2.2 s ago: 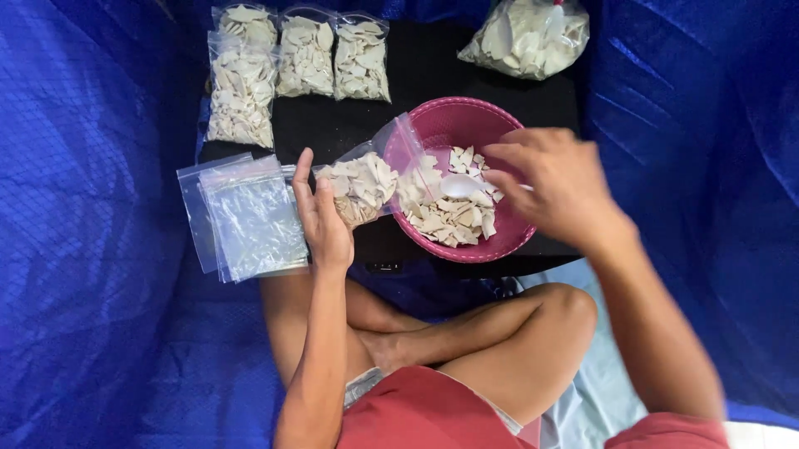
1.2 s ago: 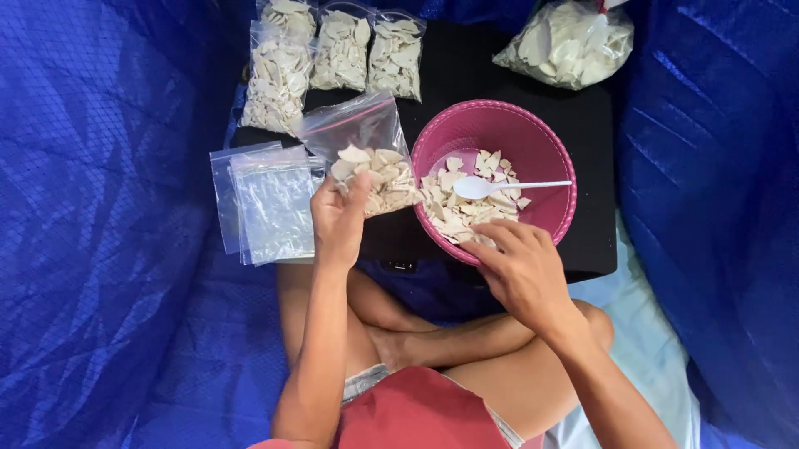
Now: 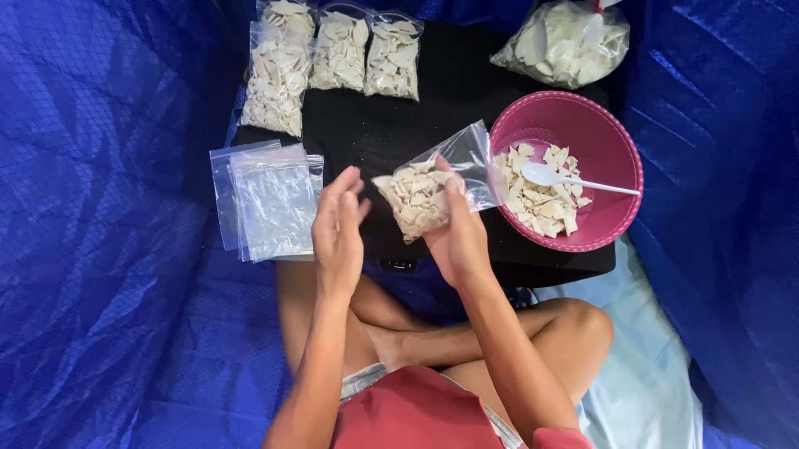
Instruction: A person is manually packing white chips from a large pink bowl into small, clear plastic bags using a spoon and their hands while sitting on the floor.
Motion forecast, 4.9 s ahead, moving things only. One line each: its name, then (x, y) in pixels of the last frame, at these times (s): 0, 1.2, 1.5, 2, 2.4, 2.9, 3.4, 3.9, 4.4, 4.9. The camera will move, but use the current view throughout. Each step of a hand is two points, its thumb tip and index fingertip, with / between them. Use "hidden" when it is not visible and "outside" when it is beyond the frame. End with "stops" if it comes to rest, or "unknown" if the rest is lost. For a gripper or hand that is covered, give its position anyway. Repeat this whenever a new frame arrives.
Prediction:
small clear zip bag of white chips: (433, 187) (392, 190) (392, 192) (392, 196) (405, 197) (398, 157) (409, 170) (413, 174) (427, 186) (416, 174)
left hand: (348, 197)/(354, 172) (377, 191)/(369, 188) (375, 193)/(374, 191) (350, 199)/(354, 180) (401, 211)/(401, 202) (399, 176)/(395, 166) (406, 180)/(405, 174) (412, 189)/(409, 184) (429, 204)/(422, 200) (414, 192)/(411, 188)
right hand: (454, 180)/(441, 153) (435, 181)/(444, 149) (433, 183)/(439, 153) (426, 176)/(423, 172) (435, 153)/(432, 132) (440, 187)/(445, 160) (450, 190)/(450, 170) (447, 196)/(438, 191) (469, 217)/(461, 211) (450, 204)/(445, 196)

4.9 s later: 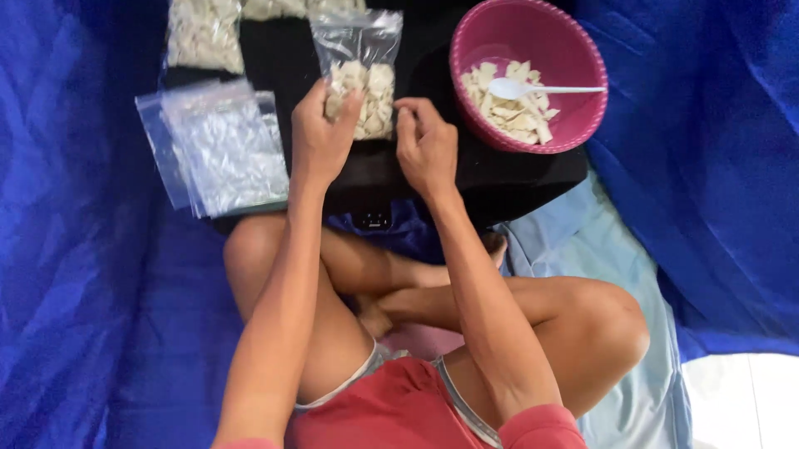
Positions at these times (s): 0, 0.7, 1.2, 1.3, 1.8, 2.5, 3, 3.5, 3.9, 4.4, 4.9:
small clear zip bag of white chips: (358, 79) (366, 111) (368, 116) (373, 115) (380, 125) (366, 78) (324, 60) (344, 66) (353, 68) (365, 58) (369, 95)
left hand: (358, 97)/(354, 97) (355, 93)/(343, 105) (362, 102)/(350, 108) (365, 102)/(352, 108) (371, 110)/(353, 109) (367, 96)/(359, 92) (306, 64)/(313, 40) (345, 77)/(349, 74) (339, 77)/(362, 82) (352, 61)/(379, 60) (354, 70)/(361, 65)
right hand: (404, 115)/(397, 108) (421, 102)/(414, 110) (407, 92)/(413, 121) (408, 93)/(417, 131) (423, 101)/(428, 124) (410, 109)/(400, 101) (409, 101)/(391, 85) (396, 110)/(409, 73) (376, 136)/(415, 70) (383, 141)/(431, 66) (418, 120)/(432, 71)

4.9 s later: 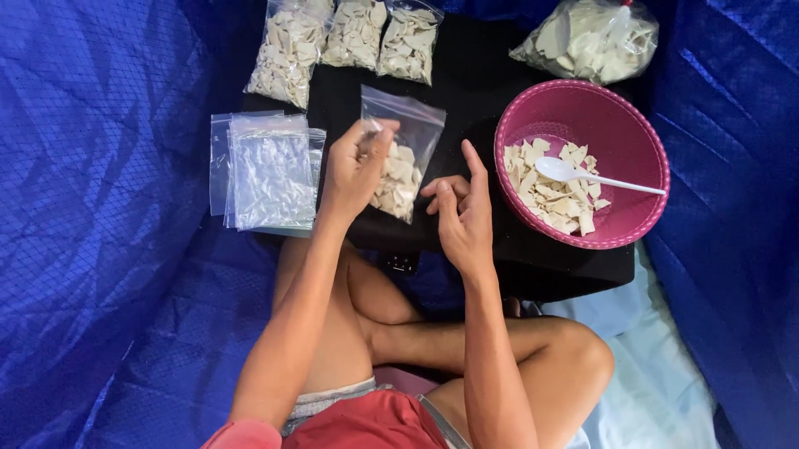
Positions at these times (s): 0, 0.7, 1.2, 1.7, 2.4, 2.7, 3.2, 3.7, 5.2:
small clear zip bag of white chips: (399, 156) (407, 178) (410, 189) (433, 185) (451, 189) (438, 175) (442, 184) stops
white plastic spoon: (588, 177) (588, 177) (588, 177) (588, 177) (577, 190) (539, 221) (571, 230) (582, 204) (600, 191)
left hand: (388, 132)/(399, 128) (416, 168)/(414, 151) (426, 200)/(422, 160) (453, 230)/(433, 125) (450, 218)/(459, 147) (444, 195)/(445, 137) (448, 202)/(449, 148) (455, 220)/(454, 155) (454, 219)/(454, 158)
right hand: (445, 186)/(468, 142) (449, 161)/(430, 145) (439, 193)/(426, 176) (440, 188)/(453, 149) (587, 212)/(599, 202) (554, 240)/(540, 236) (578, 239)/(571, 235) (593, 218)/(583, 207) (633, 202)/(621, 190)

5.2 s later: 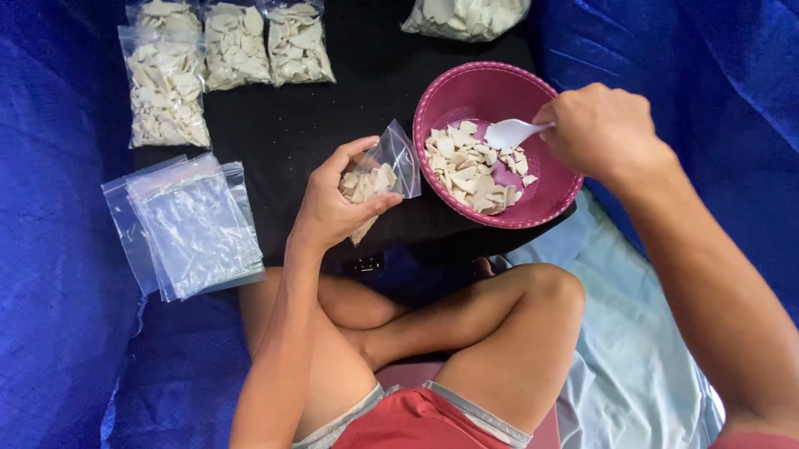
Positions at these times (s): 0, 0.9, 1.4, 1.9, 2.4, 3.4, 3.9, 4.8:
small clear zip bag of white chips: (377, 178) (375, 176) (372, 174) (371, 173) (345, 159) (345, 178) (321, 144) (329, 175)
white plastic spoon: (524, 131) (495, 144) (412, 148) (470, 159) hidden hidden (451, 167) (451, 167)
left hand: (398, 204)/(378, 143) (393, 196)/(375, 143) (392, 196)/(372, 142) (392, 194)/(369, 142) (370, 195)/(338, 127) (346, 194)/(346, 163) (341, 187)/(315, 151) (303, 185)/(303, 184)
right hand: (556, 133)/(543, 123) (519, 157)/(506, 145) (447, 150)/(446, 148) (503, 150)/(491, 120) (373, 161)/(364, 150) (389, 170)/(389, 162) (345, 204)/(369, 97) (402, 150)/(392, 114)

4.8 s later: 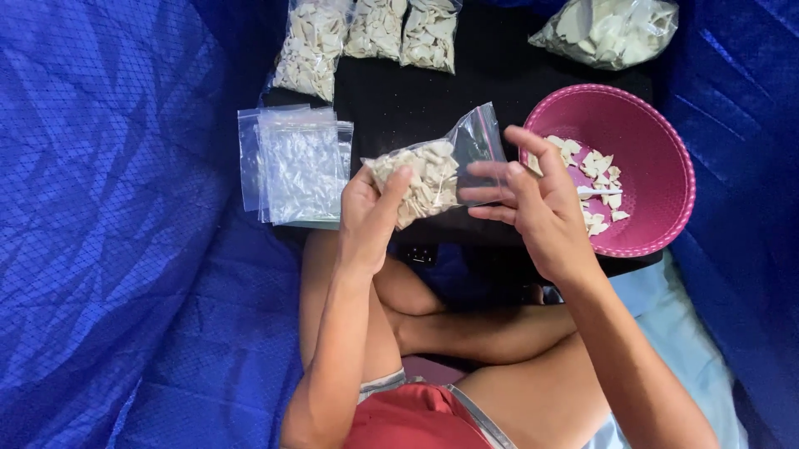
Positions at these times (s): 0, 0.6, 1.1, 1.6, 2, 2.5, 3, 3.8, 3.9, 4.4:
small clear zip bag of white chips: (432, 170) (449, 184) (473, 165) (469, 162) (472, 177) (484, 178) stops
white plastic spoon: (595, 192) (595, 192) (595, 192) (595, 192) (595, 192) (595, 192) (578, 207) (583, 180) (592, 176) (562, 175)
left hand: (407, 171)/(403, 171) (428, 183)/(424, 165) (444, 103)/(435, 120) (458, 119)/(416, 99) (464, 146)/(473, 103) (502, 215)/(509, 130) (509, 216)/(499, 128) stops
right hand: (517, 167)/(514, 130) (510, 167)/(502, 176) (524, 160)/(517, 171) (501, 183)/(484, 189) (502, 187)/(489, 189) (589, 178)/(574, 165) (592, 217)/(589, 220) (598, 192)/(588, 194) (605, 193)/(594, 187) (600, 185)/(590, 177)

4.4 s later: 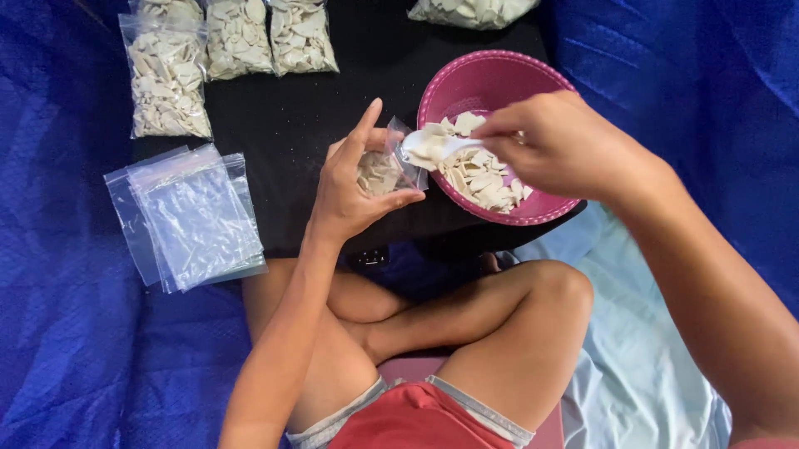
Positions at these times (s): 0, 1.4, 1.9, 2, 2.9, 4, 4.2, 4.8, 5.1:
small clear zip bag of white chips: (387, 166) (311, 142) (351, 150) (343, 160) (320, 205) (402, 149) (405, 149) (404, 150) (406, 157)
white plastic spoon: (454, 145) (488, 140) (488, 140) (488, 140) (488, 140) (498, 122) (539, 100) (494, 151) (511, 118)
left hand: (423, 202)/(379, 106) (336, 158)/(321, 147) (344, 211)/(292, 146) (288, 191)/(273, 169) (332, 237)/(311, 191) (403, 152)/(398, 133) (408, 154)/(402, 134) (414, 153)/(405, 122) (415, 161)/(391, 101)
right hand: (493, 145)/(484, 138) (394, 167)/(387, 97) (350, 149)/(349, 115) (351, 150)/(339, 116) (337, 164)/(330, 164) (529, 134)/(518, 121) (564, 108)/(564, 103) (514, 156)/(500, 157) (537, 133)/(523, 122)

